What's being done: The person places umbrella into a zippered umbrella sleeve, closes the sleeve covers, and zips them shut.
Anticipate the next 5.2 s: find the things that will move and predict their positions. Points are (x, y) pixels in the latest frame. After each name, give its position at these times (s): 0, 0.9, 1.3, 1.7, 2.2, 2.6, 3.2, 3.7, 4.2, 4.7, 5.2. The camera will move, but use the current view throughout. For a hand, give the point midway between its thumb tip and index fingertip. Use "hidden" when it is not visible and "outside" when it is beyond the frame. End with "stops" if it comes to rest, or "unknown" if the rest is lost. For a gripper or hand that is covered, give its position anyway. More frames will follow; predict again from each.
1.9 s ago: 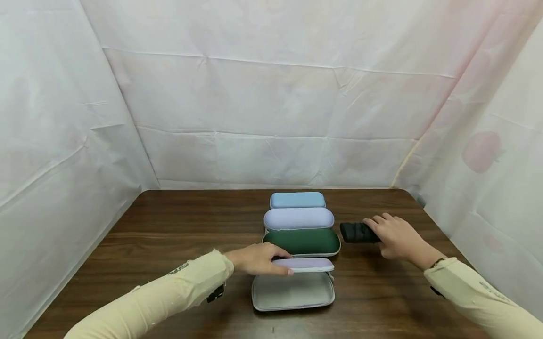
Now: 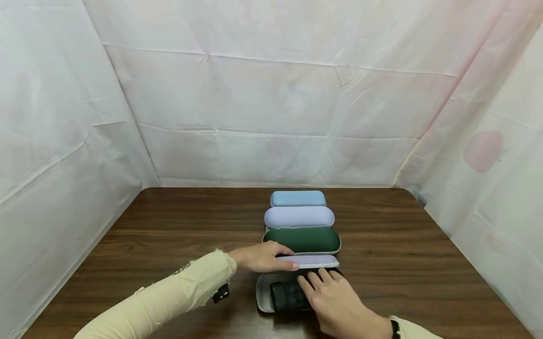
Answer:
left hand: (296, 264) (299, 264) (299, 265) (301, 273) (303, 284) (303, 289) (275, 271) (267, 274) (258, 274) (253, 283) (254, 294)
right hand: (306, 295) (298, 291) (300, 290) (310, 270) (308, 286) (308, 294) (308, 297) (307, 296) stops

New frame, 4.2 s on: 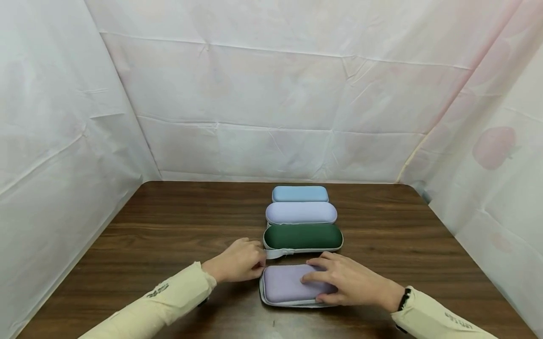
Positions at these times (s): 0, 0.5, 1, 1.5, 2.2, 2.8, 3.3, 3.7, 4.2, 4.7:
mauve rectangular zippered umbrella case: (302, 285) (302, 285) (303, 286) (305, 292) (309, 298) (307, 302) (302, 301) (296, 301) (294, 297) (301, 291)
left hand: (259, 271) (253, 280) (255, 291) (263, 294) (265, 285) (270, 285) (273, 284) (273, 286) (271, 286) (259, 282)
right hand: (308, 294) (308, 293) (305, 295) (302, 301) (294, 292) (291, 287) (305, 294) (306, 297) (309, 299) (313, 299)

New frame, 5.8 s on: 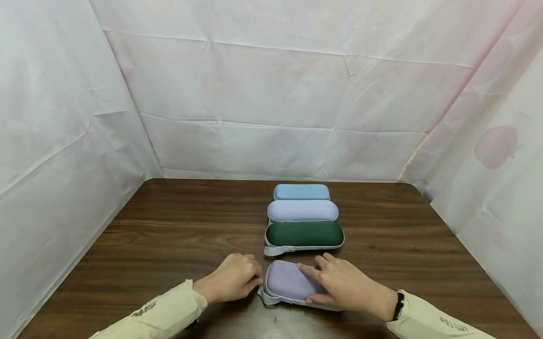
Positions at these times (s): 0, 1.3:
left hand: (257, 286) (275, 282)
right hand: (301, 286) (327, 285)

